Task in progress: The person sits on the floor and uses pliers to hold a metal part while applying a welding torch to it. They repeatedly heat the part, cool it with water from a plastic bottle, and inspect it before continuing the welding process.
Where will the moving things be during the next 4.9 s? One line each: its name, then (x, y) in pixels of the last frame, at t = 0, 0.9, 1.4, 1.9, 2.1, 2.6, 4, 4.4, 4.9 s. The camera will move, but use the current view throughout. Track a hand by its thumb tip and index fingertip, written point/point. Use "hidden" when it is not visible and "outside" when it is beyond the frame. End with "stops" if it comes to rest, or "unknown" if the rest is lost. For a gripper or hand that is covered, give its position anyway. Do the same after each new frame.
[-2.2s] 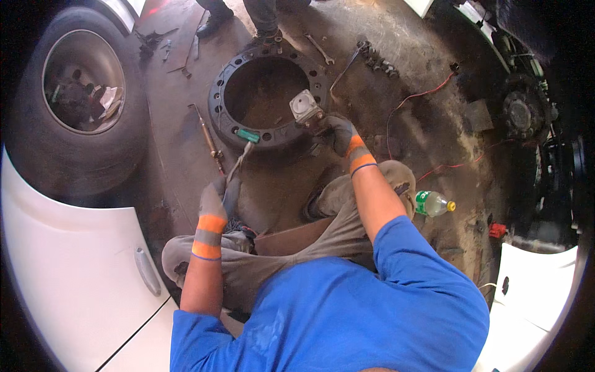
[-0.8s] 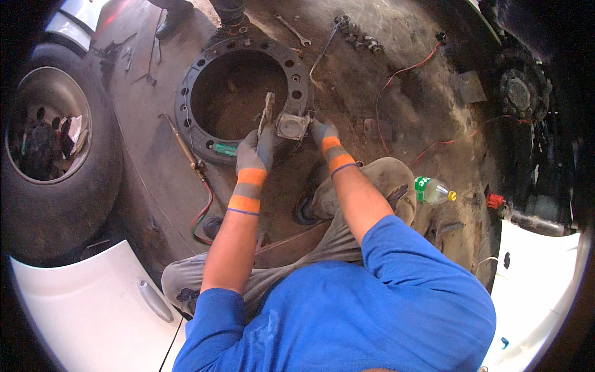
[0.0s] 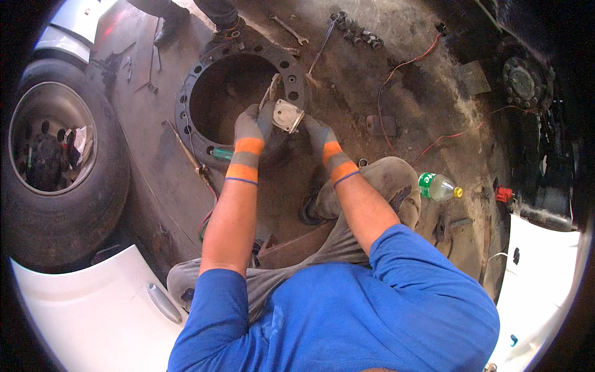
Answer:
metal valve with square cover: (287, 117) (280, 128) (271, 136) stops
metal pliers: (270, 92) (264, 92) (255, 105) (204, 132) (227, 188) (217, 207) (129, 250) stops
plastic Sprite bottle: (437, 187) (437, 187) (437, 187) (437, 187) (437, 187) (424, 175) (208, 226) (205, 229) (206, 232)
left hand: (270, 104)/(267, 109) (264, 103)/(260, 106) (255, 115)/(255, 120) (213, 155)/(214, 152) (228, 197)/(230, 201) (217, 225)/(218, 226) (140, 265)/(156, 249) stops
right hand: (302, 120)/(299, 120) (297, 125)/(296, 126) (288, 132)/(287, 132) (304, 122)/(312, 114) (423, 164)/(425, 163) (441, 161)/(444, 169) (241, 162)/(227, 168) (240, 160)/(224, 167) (244, 159)/(229, 165)

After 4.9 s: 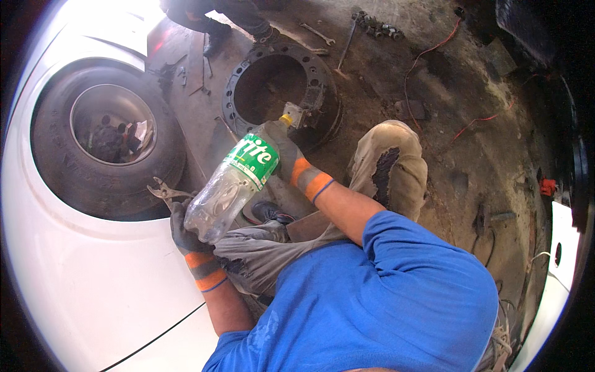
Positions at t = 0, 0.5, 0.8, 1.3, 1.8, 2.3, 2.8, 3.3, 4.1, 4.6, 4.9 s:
metal valve with square cover: (297, 115) (297, 115) (297, 115) (297, 115) (297, 115) (318, 110) (303, 91) (303, 113) (255, 149) (303, 119) (303, 96)
metal pliers: (168, 193) (167, 153) (159, 142) (251, 137) (244, 143) (220, 155) (231, 149) (248, 138) (204, 134) (232, 151) (252, 148)
plastic Sprite bottle: (235, 179) (330, 89) (499, 104) (468, 182) stops
left hand: (174, 207)/(190, 198) (172, 170)/(180, 151) (170, 160)/(188, 140) (248, 152)/(254, 154) (244, 154)/(250, 158) (222, 169)/(229, 172) (231, 166)/(238, 171) (250, 154)/(262, 154) (222, 151)/(232, 144) (243, 172)/(248, 173) (258, 173)/(262, 171)
right hand: (271, 125)/(261, 132) (304, 57)/(315, 16) (510, 98)/(517, 91) (475, 176)/(490, 189) (399, 93)/(397, 75) (329, 127)/(335, 101) (318, 111)/(316, 89) (324, 133)/(325, 121) (295, 137)/(278, 126) (304, 153)/(293, 147) (296, 124)/(287, 134)

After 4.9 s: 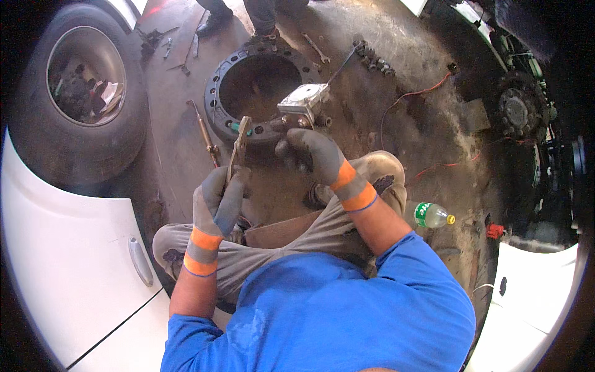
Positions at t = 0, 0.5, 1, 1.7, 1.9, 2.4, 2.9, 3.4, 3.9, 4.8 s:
metal valve with square cover: (304, 108) (307, 118) (303, 117) (309, 121) (307, 122) (299, 127) (300, 125) (295, 132) (285, 144) (284, 143)
metal pliers: (239, 147) (253, 142) (273, 147) (267, 155) (266, 158) (259, 159) (260, 155) (249, 151) (240, 158) (241, 155)
left hand: (241, 175)/(243, 174) (249, 174)/(250, 168) (250, 175)/(252, 161) (248, 184)/(244, 166) (258, 175)/(249, 153) (251, 184)/(253, 164) (252, 180)/(253, 163) (239, 171)/(238, 154) (228, 172)/(231, 162) (228, 173)/(230, 161)
right hand: (291, 134)/(276, 141) (312, 138)/(278, 140) (288, 156)/(276, 144) (296, 153)/(291, 131) (308, 135)/(292, 121) (288, 151)/(295, 126) (284, 145)/(296, 118) (277, 148)/(286, 119) (277, 166)/(285, 134) (278, 159)/(285, 131)

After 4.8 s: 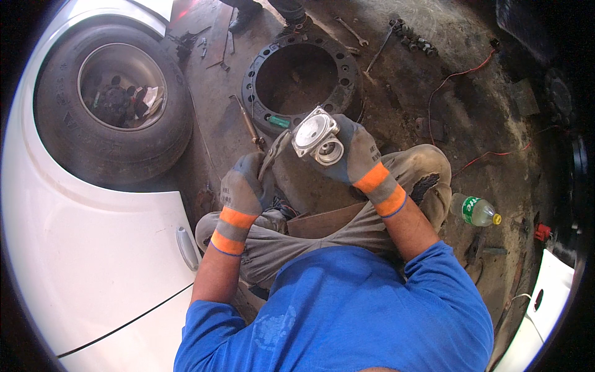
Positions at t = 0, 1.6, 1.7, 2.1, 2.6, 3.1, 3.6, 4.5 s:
left hand: (262, 169)/(264, 158) (255, 167)/(256, 153) (254, 167)/(256, 152) (251, 169)/(253, 153) (250, 170)/(253, 153) (251, 165)/(254, 150) (255, 170)/(256, 153) (260, 165)/(267, 133)
right hand: (311, 154)/(317, 125) (308, 159)/(307, 128) (309, 163)/(305, 131) (308, 176)/(293, 146) (304, 181)/(291, 152) (302, 167)/(294, 134) (305, 187)/(291, 150) (305, 190)/(293, 168)

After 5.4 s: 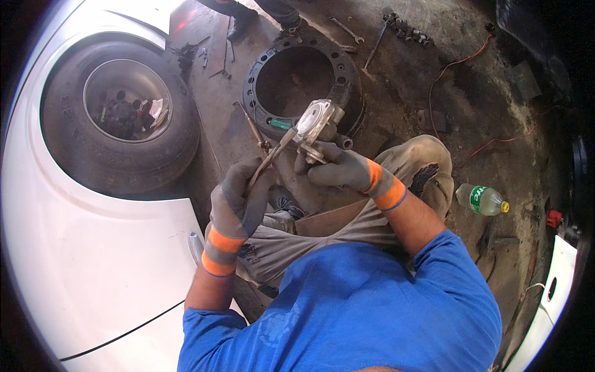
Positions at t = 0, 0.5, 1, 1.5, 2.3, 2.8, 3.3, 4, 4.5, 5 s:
metal pliers: (274, 153) (276, 156) (272, 161) (272, 158) (272, 158) (271, 160) (268, 158) (273, 154) (251, 145) (271, 150)
left hand: (265, 180)/(261, 167) (265, 181)/(260, 164) (270, 180)/(267, 160) (260, 176)/(263, 164) (260, 172)/(261, 160) (262, 174)/(263, 160) (254, 175)/(259, 161) (259, 171)/(262, 157) (259, 164)/(265, 154) (263, 175)/(261, 159)
right hand: (312, 180)/(296, 166) (303, 171)/(292, 143) (306, 173)/(295, 149) (301, 167)/(295, 147) (299, 175)/(290, 145) (301, 173)/(290, 148) (303, 160)/(293, 145) (300, 164)/(290, 145) (306, 160)/(294, 144) (320, 155)/(295, 162)

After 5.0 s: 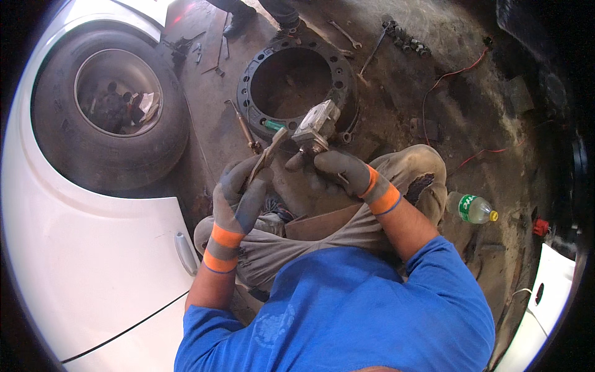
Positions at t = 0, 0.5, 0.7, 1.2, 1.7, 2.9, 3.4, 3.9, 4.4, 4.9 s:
metal valve with square cover: (316, 127) (320, 127) (320, 126) (319, 127) (319, 126) (313, 130) (287, 128) (322, 119) (357, 107) (350, 112)
metal pliers: (268, 153) (278, 152) (277, 156) (278, 154) (278, 153) (275, 153) (253, 141) (263, 142) (294, 126) (305, 121)
left hand: (259, 177)/(258, 161) (271, 178)/(269, 166) (271, 176)/(266, 167) (271, 171)/(262, 160) (271, 169)/(269, 152) (259, 172)/(263, 161) (250, 168)/(254, 160) (257, 158)/(257, 145) (302, 139)/(291, 133) (311, 139)/(297, 125)
right hand: (320, 160)/(293, 166) (306, 172)/(292, 157) (304, 164)/(292, 135) (304, 168)/(294, 136) (303, 165)/(297, 139) (301, 165)/(291, 144) (296, 171)/(299, 151) (306, 145)/(309, 131) (348, 111)/(334, 119) (332, 127)/(322, 137)

